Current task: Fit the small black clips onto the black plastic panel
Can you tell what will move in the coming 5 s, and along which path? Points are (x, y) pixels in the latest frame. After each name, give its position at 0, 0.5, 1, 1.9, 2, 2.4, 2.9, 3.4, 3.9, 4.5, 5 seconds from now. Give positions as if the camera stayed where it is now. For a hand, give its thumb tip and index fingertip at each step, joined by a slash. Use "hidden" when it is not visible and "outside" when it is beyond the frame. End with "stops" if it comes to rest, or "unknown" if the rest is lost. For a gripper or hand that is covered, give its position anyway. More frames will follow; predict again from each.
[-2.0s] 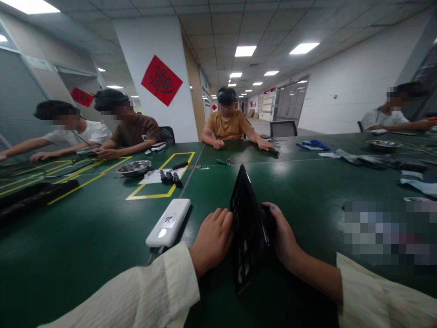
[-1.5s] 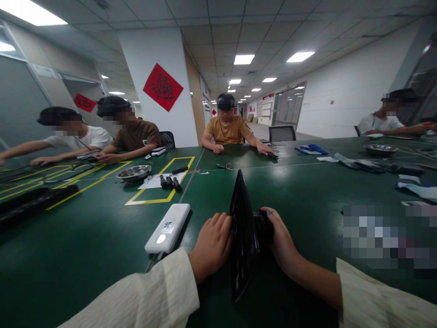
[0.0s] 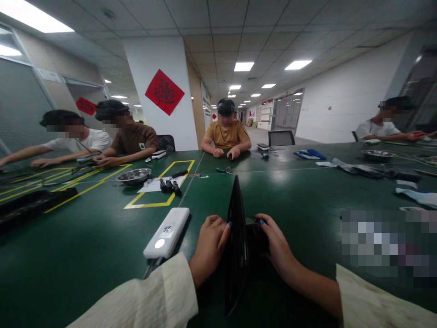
left hand: (231, 226)/(233, 239) (229, 224)/(232, 241) (232, 228)/(235, 240) (231, 224)/(234, 240) (231, 224)/(233, 242) (231, 224)/(229, 248) (231, 226)/(229, 249) (232, 226)/(225, 249) (231, 228)/(228, 246) (232, 230)/(231, 237) (233, 229)/(232, 244)

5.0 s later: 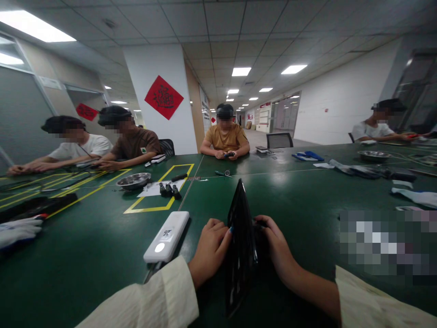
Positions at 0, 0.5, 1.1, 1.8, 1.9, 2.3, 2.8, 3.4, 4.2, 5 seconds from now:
left hand: (233, 231)/(231, 246) (231, 233)/(233, 237) (232, 234)/(231, 243) (233, 235)/(233, 243) (233, 233)/(232, 248) (233, 233)/(232, 242) stops

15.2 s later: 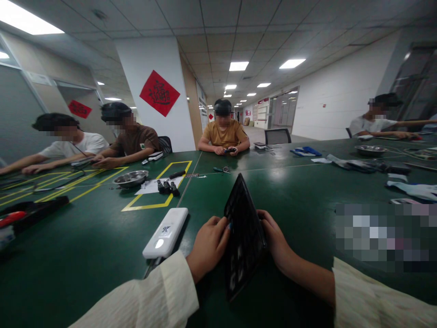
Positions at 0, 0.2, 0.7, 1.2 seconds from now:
left hand: (229, 229)/(231, 231) (229, 229)/(230, 233) (228, 228)/(229, 230) (229, 226)/(229, 242)

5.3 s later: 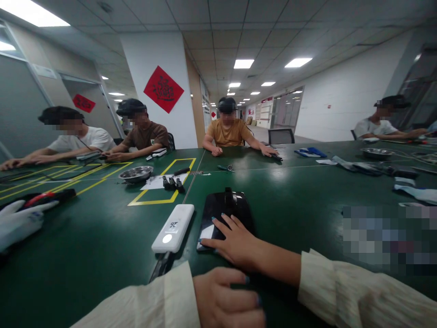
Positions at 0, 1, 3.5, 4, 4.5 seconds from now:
black plastic panel: (227, 219) (231, 213) hidden hidden (338, 188)
right hand: (215, 257)/(201, 244) (214, 242)/(204, 230) unknown

